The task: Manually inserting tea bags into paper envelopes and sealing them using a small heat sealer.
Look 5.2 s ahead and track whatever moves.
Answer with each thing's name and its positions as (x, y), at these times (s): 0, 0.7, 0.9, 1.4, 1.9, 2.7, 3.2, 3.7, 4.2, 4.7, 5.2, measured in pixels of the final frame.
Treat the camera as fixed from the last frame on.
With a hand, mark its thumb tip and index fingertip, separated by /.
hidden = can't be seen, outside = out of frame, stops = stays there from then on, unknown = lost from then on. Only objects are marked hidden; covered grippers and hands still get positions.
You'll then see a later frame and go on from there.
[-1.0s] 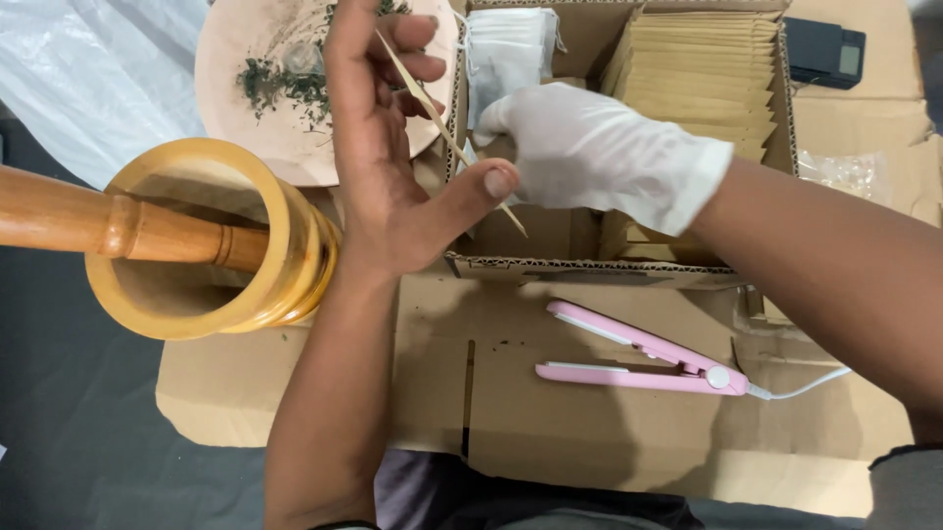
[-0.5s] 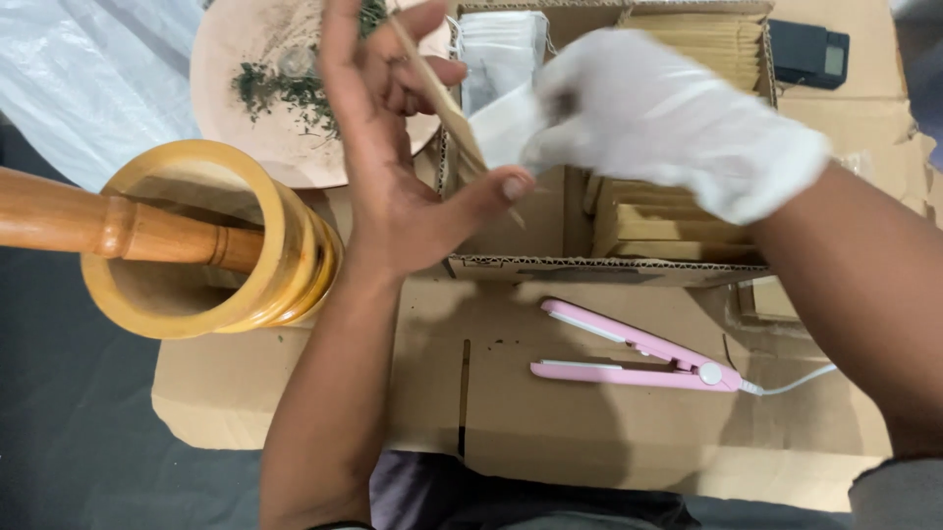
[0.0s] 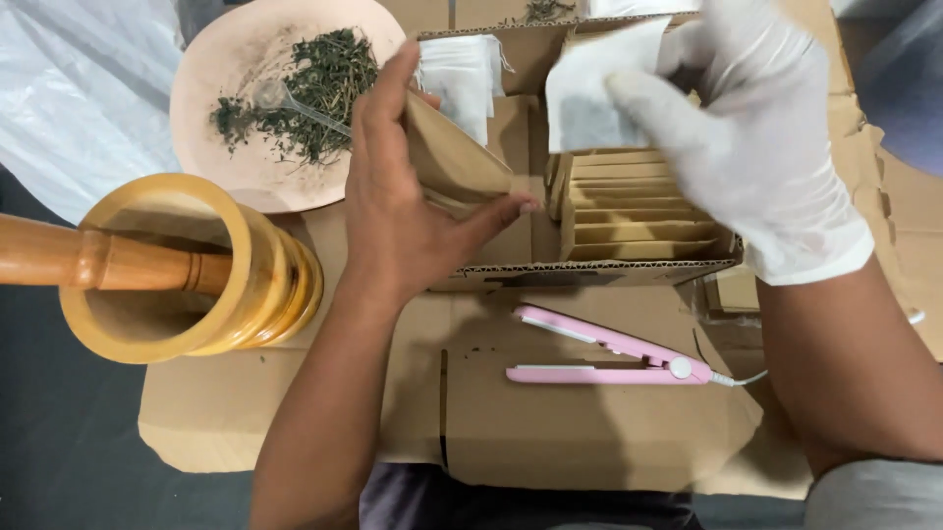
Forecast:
brown paper envelope: (449, 155) (477, 165) (492, 144) (493, 165) (456, 127) (499, 178) (486, 159) (483, 174) (494, 182) stops
white tea bag: (601, 91) (529, 123) (545, 99) (536, 116) (542, 130) (527, 143) (532, 107) (526, 120) (522, 134) stops
left hand: (535, 193)/(397, 45) (501, 180)/(420, 54) (502, 193)/(474, 94) (467, 146)/(482, 132) (392, 104)/(386, 108) (503, 191)/(497, 122) (468, 160)/(439, 153) (461, 153)/(463, 137) (482, 168)/(477, 155) (486, 178)/(478, 149) (495, 180)/(475, 159)
right hand: (606, 68)/(668, 79) (512, 159)/(504, 162) (534, 141)/(522, 127) (524, 156)/(514, 145) (512, 192)/(510, 178) (516, 184)/(531, 192) (524, 149)/(529, 157) (517, 180)/(517, 142) (520, 175)/(514, 158) (517, 178)/(506, 162) (509, 190)/(507, 158)

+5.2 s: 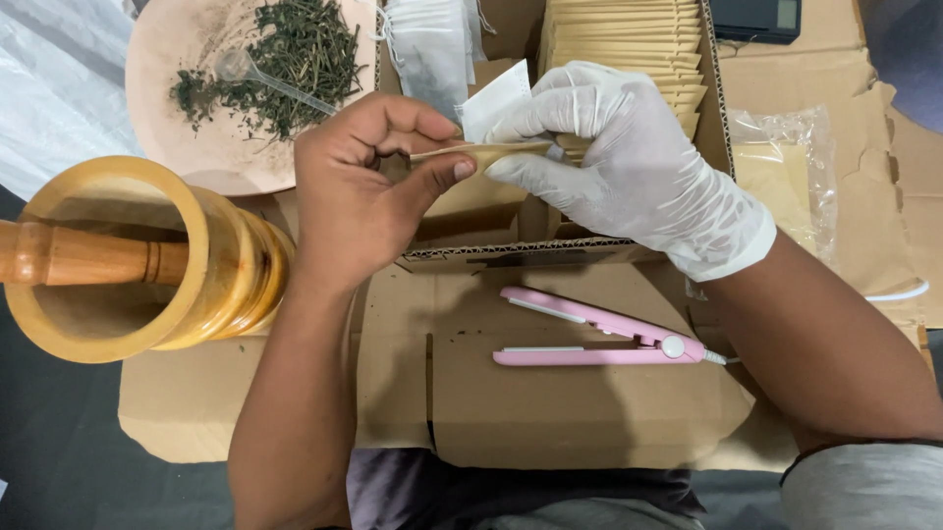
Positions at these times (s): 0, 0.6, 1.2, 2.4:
brown paper envelope: (480, 165) (481, 166) (490, 168) (500, 168)
white tea bag: (498, 107) (509, 118) (515, 115) (517, 112)
left hand: (476, 156)/(452, 134) (476, 150)/(458, 122) (473, 125)/(465, 138) (478, 132)/(471, 146)
right hand: (491, 167)/(488, 132) (495, 161)/(497, 155) (494, 150)/(500, 154) (498, 150)/(516, 167)

